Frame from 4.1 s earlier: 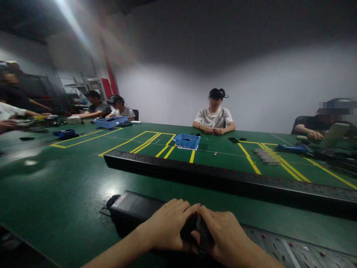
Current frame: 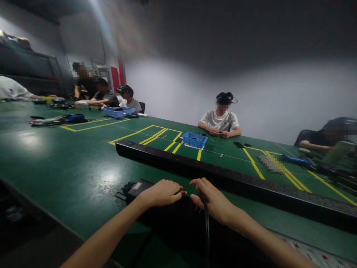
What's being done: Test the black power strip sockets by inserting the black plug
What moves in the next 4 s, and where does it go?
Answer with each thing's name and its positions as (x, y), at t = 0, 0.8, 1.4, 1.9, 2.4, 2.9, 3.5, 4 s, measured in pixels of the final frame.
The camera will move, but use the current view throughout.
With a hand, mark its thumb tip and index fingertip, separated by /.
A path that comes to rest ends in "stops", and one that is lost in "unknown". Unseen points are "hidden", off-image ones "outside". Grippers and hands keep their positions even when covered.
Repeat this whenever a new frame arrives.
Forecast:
black plug with cable: (203, 198) (202, 198) (196, 212) (197, 213) (195, 217) stops
left hand: (185, 193)/(181, 196) (185, 194)/(180, 197) (184, 193)/(180, 197) (187, 201)/(185, 199) stops
right hand: (194, 196)/(191, 185) (196, 195)/(193, 197) (191, 212)/(179, 195) (192, 217)/(184, 216) (188, 222)/(181, 218) (194, 220)/(184, 218) (195, 220)/(184, 216) (196, 220)/(187, 216)

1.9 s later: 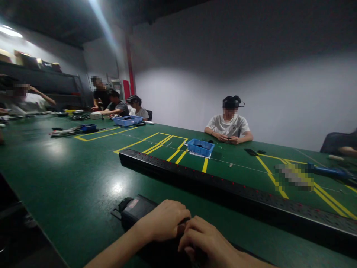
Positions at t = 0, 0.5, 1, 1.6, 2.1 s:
black plug with cable: (197, 247) (197, 253) stops
right hand: (192, 254)/(181, 252) (187, 259)/(178, 253) (194, 257)/(180, 255) (196, 258)/(181, 252) (197, 258)/(184, 253)

